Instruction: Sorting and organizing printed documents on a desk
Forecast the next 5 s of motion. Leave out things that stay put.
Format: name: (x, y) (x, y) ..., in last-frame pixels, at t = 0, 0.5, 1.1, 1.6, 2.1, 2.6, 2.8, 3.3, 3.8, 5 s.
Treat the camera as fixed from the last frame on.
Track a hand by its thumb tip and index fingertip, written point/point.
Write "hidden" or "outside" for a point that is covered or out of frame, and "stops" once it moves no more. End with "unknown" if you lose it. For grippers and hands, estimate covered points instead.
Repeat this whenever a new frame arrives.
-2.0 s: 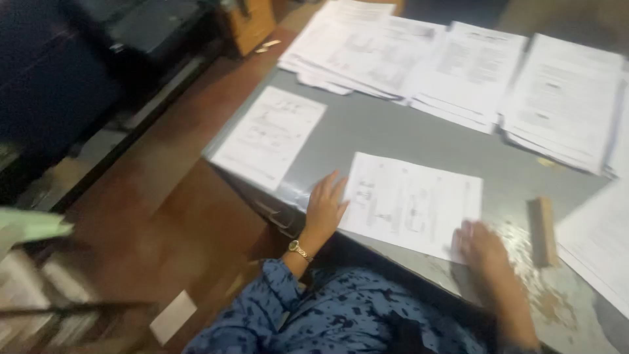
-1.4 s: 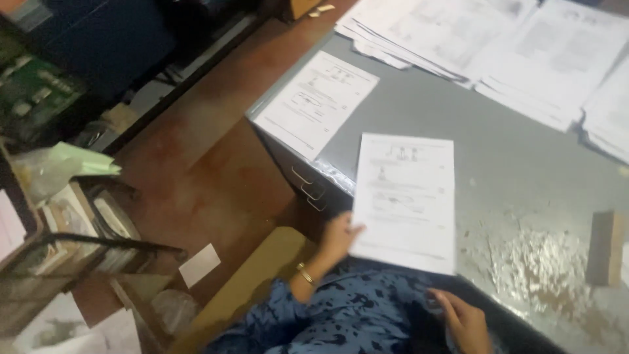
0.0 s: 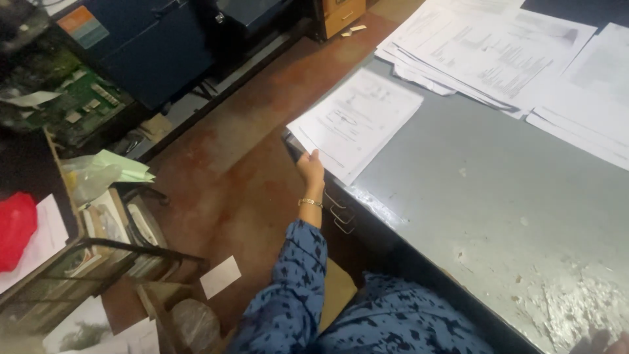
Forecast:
left hand: (315, 150)/(313, 150) (322, 149)/(319, 159) (379, 172)/(369, 158) (518, 273)/(517, 260) outside outside outside/(627, 265) outside (543, 342)/(562, 316) (543, 296)/(546, 265)

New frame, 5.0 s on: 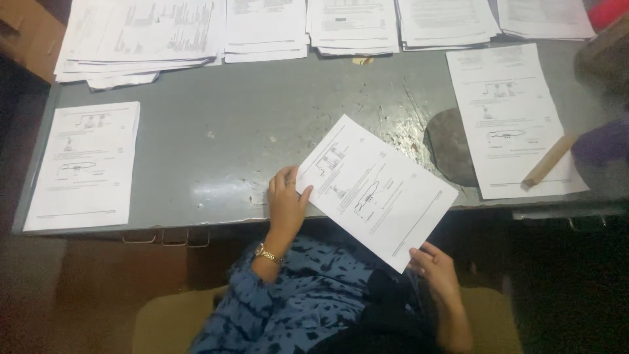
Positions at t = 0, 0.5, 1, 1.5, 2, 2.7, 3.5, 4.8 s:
large folded printed sheets: (374, 192) (378, 194) (362, 188) (319, 164) (321, 160) (267, 166) (274, 155) (245, 135)
left hand: (310, 188)/(297, 166) (303, 181)/(300, 169) (282, 173)/(278, 170) (203, 175)/(229, 171) (279, 260)/(278, 255) (182, 225)/(187, 226) (254, 222)/(256, 216) (202, 173)/(197, 172)
right hand: (412, 251)/(409, 244) (420, 248)/(415, 248) (410, 242)/(451, 210) (322, 242)/(313, 237) (354, 215)/(352, 195) (321, 234)/(313, 226) (328, 220)/(316, 211) (290, 217)/(247, 207)

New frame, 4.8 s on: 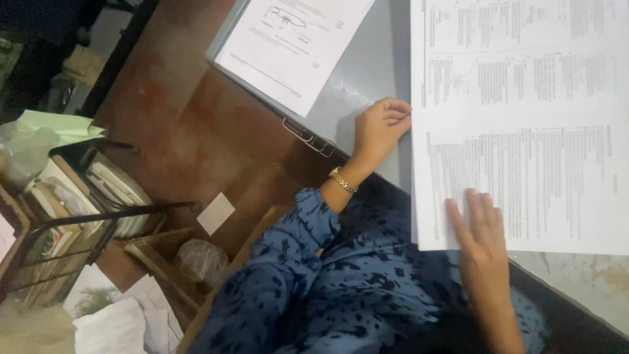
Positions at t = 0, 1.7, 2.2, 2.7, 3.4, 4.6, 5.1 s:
large folded printed sheets: (521, 113) (605, 182) (600, 162) (544, 161) (553, 131) (570, 148) (579, 137)
left hand: (414, 117)/(409, 112) (592, 234)/(619, 185) (387, 165)/(385, 160) (418, 144)/(418, 144) (442, 97)/(451, 77) (472, 107)/(474, 102) (463, 94)/(461, 89)
right hand: (482, 243)/(451, 204) outside (521, 274)/(501, 228) (479, 250)/(456, 215) (471, 232)/(455, 191) (462, 240)/(452, 205) (472, 231)/(456, 197)

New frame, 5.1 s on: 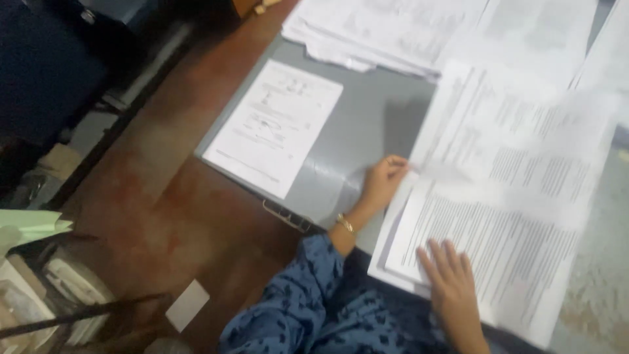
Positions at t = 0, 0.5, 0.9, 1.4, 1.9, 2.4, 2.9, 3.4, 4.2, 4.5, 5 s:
large folded printed sheets: (496, 197) (482, 205) (476, 204) (474, 202) stops
left hand: (408, 169)/(406, 166) (399, 171)/(402, 166) stops
right hand: (440, 285)/(419, 254) (429, 285)/(406, 258) (425, 288)/(400, 259) (427, 288)/(397, 258) (422, 287)/(397, 259) (422, 286)/(396, 259) (427, 290)/(395, 259) (427, 292)/(395, 258) (429, 286)/(397, 257) (429, 283)/(397, 257) (422, 286)/(392, 258)

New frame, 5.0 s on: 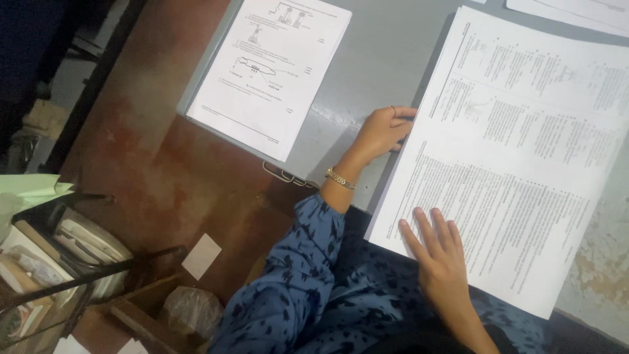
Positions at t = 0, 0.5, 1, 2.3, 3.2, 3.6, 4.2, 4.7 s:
large folded printed sheets: (501, 157) (496, 162) (511, 175) (509, 174) (500, 170) (488, 169) stops
left hand: (413, 123)/(419, 113) (411, 125)/(417, 109) (414, 129)/(412, 114) (420, 137)/(418, 129) (417, 132)/(413, 125) (421, 133)/(412, 123) (424, 135)/(417, 125) (421, 137)/(411, 124)
right hand: (434, 252)/(403, 225) (424, 253)/(404, 223) (455, 273)/(437, 236) (427, 254)/(413, 226) (425, 263)/(428, 237) outside outside outside

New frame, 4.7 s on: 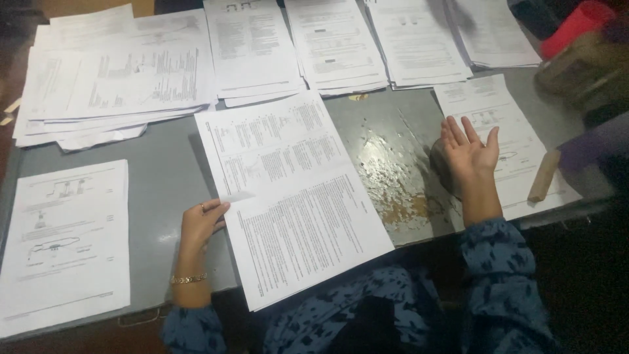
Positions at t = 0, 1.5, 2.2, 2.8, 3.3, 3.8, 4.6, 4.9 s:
right hand: (499, 127)/(464, 118) (512, 127)/(487, 121) (538, 164)/(560, 155) (536, 220)/(548, 216) (526, 215)/(552, 212) (353, 240)/(348, 229) (259, 314)/(243, 283) (262, 309)/(248, 275)

